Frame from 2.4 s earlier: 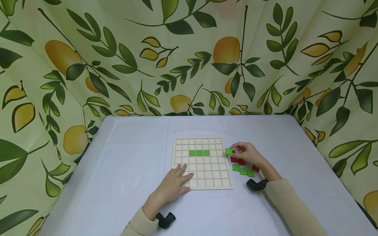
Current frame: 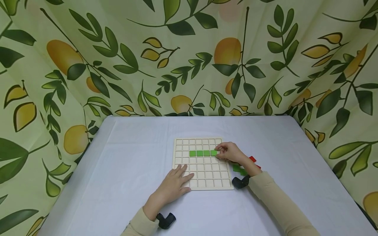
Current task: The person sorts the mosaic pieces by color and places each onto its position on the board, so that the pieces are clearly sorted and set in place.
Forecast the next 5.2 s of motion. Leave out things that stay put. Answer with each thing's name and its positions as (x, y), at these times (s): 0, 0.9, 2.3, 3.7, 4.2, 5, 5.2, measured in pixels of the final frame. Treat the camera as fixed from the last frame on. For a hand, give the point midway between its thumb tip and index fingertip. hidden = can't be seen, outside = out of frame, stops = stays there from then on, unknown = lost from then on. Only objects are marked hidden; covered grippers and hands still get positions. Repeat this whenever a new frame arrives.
right hand: (218, 155) (218, 155) (234, 151) (238, 161) stops

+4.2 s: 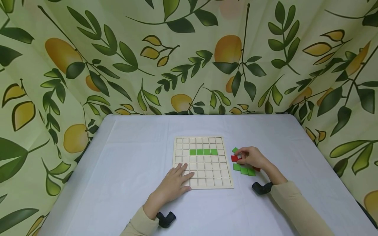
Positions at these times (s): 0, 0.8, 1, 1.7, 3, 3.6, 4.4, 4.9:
red square mosaic tile: (234, 159) (234, 158) (234, 157) (228, 156) (213, 159) (204, 160) (197, 159) (195, 159)
right hand: (239, 160) (238, 160) (238, 159) (233, 159) (217, 161) (208, 163) (201, 162) (197, 161)

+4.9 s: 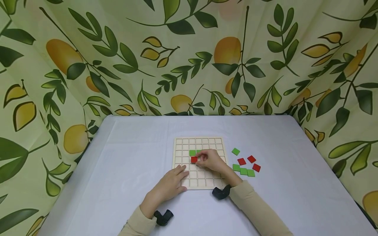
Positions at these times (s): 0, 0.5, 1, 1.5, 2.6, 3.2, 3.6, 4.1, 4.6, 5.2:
right hand: (197, 162) (196, 161) (195, 161) (195, 161) (195, 161) (198, 162) (207, 162) (221, 164) (234, 163) (242, 164)

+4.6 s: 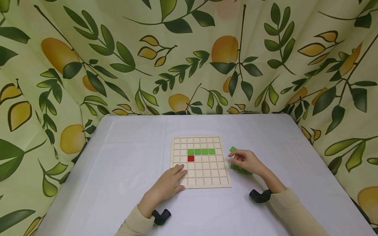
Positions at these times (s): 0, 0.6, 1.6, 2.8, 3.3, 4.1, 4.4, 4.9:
red square mosaic tile: (239, 159) (239, 159) (239, 160) (238, 159) (235, 158) (228, 158) (224, 157) (219, 158)
right hand: (232, 161) (240, 162) (244, 161) (243, 161) (240, 159) (233, 161) (229, 160) (223, 160)

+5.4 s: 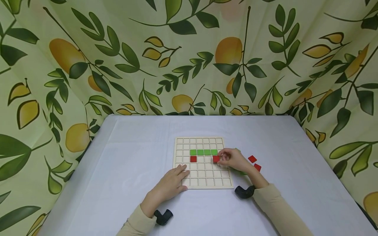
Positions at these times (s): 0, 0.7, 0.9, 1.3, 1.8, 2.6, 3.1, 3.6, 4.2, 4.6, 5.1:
red square mosaic tile: (216, 159) (210, 159) (208, 159) (205, 159) (202, 159) stops
right hand: (220, 162) (214, 162) (212, 162) (208, 162) (205, 161) (204, 160) (203, 160) (204, 160) (207, 162) (212, 165) (219, 166)

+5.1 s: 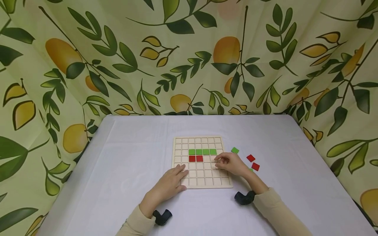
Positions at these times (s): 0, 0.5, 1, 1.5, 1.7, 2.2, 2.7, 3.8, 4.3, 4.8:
right hand: (218, 165) (227, 163) (239, 159) (249, 156) (252, 155) (255, 156) (256, 159) (255, 158) (255, 156) (252, 157)

